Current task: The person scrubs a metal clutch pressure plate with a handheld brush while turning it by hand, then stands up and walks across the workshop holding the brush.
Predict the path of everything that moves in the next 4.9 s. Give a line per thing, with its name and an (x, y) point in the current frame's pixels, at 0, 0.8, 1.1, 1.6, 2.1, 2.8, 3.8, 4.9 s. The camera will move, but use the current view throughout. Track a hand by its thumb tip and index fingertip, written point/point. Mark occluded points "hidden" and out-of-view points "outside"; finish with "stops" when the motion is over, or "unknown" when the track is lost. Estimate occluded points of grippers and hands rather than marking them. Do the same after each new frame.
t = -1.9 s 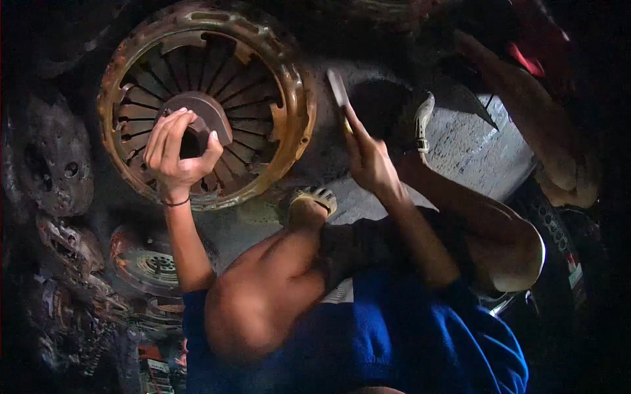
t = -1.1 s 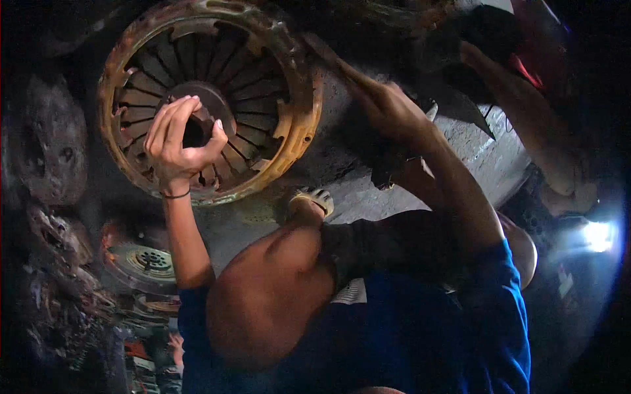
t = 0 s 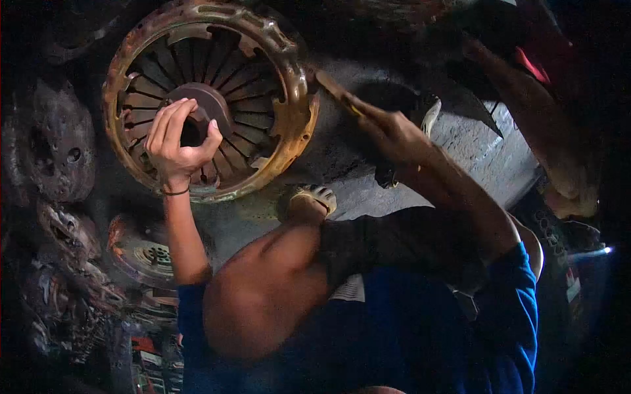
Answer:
rusty round clutch pressure plate: (210, 101) (210, 106) (218, 97) (216, 98) (202, 101) (185, 107) (175, 124) (159, 130)
yellow-handled scrub brush: (347, 100) (353, 81) (323, 49) (356, 81) (357, 42) outside outside (140, 18)
left hand: (208, 118)/(196, 100) (208, 118)/(195, 100) (206, 116)/(196, 98) (209, 119)/(197, 100) (210, 117)/(194, 100) (207, 120)/(190, 103) (206, 123)/(186, 105) (200, 131)/(185, 110)
right hand: (362, 120)/(348, 91) (358, 89)/(345, 62) (329, 64)/(324, 56) (369, 95)/(352, 74) (366, 49)/(342, 26) (222, 0)/outside outside (149, 15)/(143, 10)

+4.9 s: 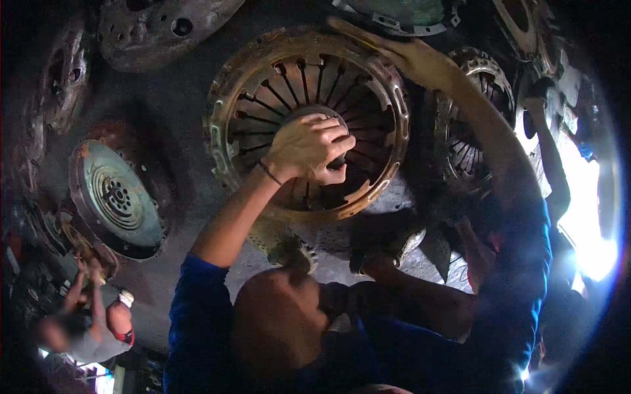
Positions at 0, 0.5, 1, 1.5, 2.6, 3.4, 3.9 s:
rusty round clutch pressure plate: (308, 125) (310, 121) (304, 121) (301, 123) (289, 124) (288, 127) (283, 132)
yellow-handled scrub brush: (369, 41) (350, 31) (352, 31) (330, 26) (313, 3) (303, 8) (261, 37)
right hand: (380, 53)/(372, 38) (375, 48)/(364, 31) (364, 41)/(351, 26) (346, 36)/(328, 22) (317, 11)/outside (314, 10)/(307, 0) (277, 28)/(264, 19)

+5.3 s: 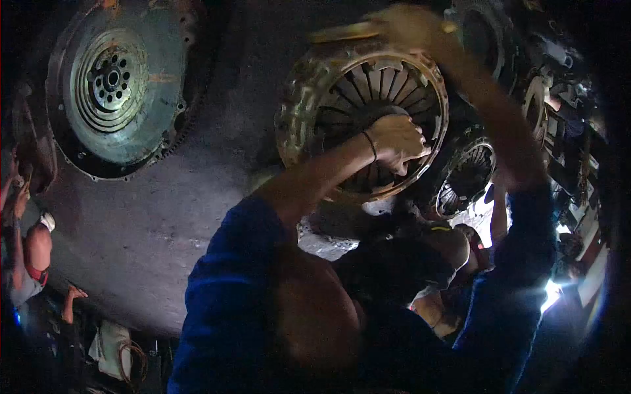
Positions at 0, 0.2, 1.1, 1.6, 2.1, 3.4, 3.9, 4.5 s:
yellow-handled scrub brush: (361, 31) (410, 28) (435, 58) (456, 68) (473, 81) (350, 57) (314, 54) (365, 63)
right hand: (401, 24)/(402, 12) (436, 34)/(430, 22) (450, 67)/(439, 48) (470, 76)/(460, 57) (492, 97)/(488, 79) (384, 84)/(361, 60) (351, 82)/(322, 56) (403, 103)/(379, 71)

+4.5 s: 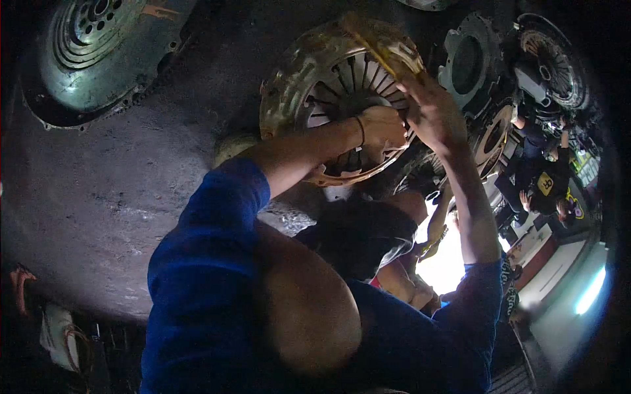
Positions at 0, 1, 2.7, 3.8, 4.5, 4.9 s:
rusty round clutch pressure plate: (344, 102) (344, 100) (344, 102) (389, 141) (396, 148) (396, 144)
yellow-handled scrub brush: (381, 53) (393, 27) hidden (432, 184) (412, 182) (389, 187)
left hand: (374, 154)/(388, 143) (379, 156)/(393, 141) (379, 156)/(392, 143) (383, 153)/(397, 144) (391, 152)/(399, 141) (388, 149)/(397, 140)
right hand: (405, 98)/(393, 64) (413, 32)/(409, 20) (454, 21)/(457, 15) (429, 200)/(434, 187) (400, 194)/(412, 184) (379, 204)/(389, 191)

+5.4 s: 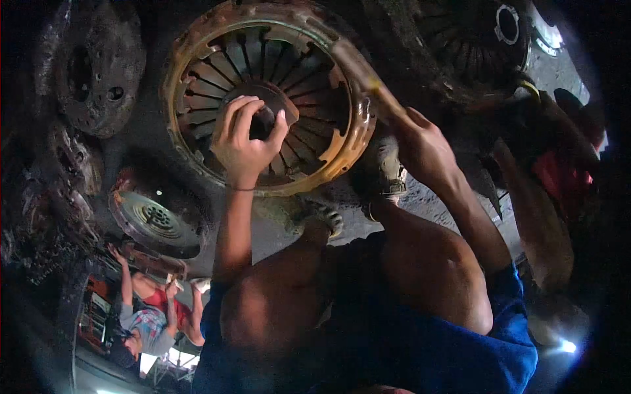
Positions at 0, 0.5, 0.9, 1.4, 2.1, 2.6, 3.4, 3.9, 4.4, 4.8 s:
rusty round clutch pressure plate: (268, 98) (257, 103) (248, 106) (244, 106) (245, 107) (239, 110) (262, 100) (269, 94) (272, 90) (272, 89)
yellow-handled scrub brush: (373, 87) (312, 42) (346, 58) (340, 58) (310, 32) (341, 41) (352, 38) (360, 36) (384, 33) (374, 16)
right hand: (394, 131)/(380, 92) (339, 79)/(307, 41) (382, 103)/(359, 59) (376, 104)/(339, 57) (340, 67)/(305, 32) (380, 75)/(351, 48) (317, 21)/(320, 16) (371, 69)/(359, 26) (389, 63)/(373, 22) (385, 28)/outside

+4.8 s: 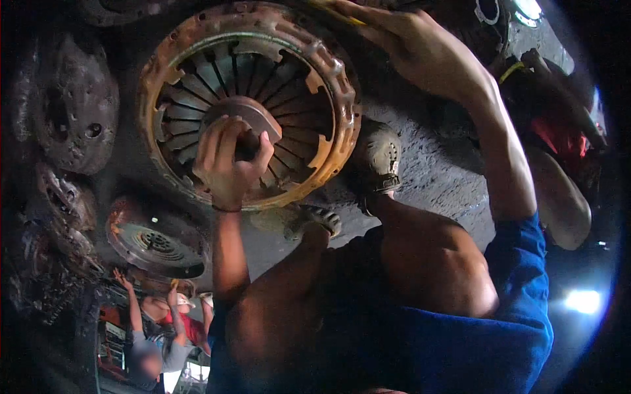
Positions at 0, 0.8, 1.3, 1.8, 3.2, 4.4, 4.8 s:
rusty round clutch pressure plate: (248, 105) (245, 111) (243, 116) (239, 118) (248, 114) (215, 124) (232, 132)
yellow-handled scrub brush: (345, 16) (328, 14) (321, 22) (341, 30) (306, 12) (208, 14) (369, 16)
right hand: (359, 26)/outside (360, 40)/(326, 11) (359, 51)/(321, 30) (382, 62)/(347, 41) (332, 38)/(303, 18) (242, 10)/outside (361, 27)/outside

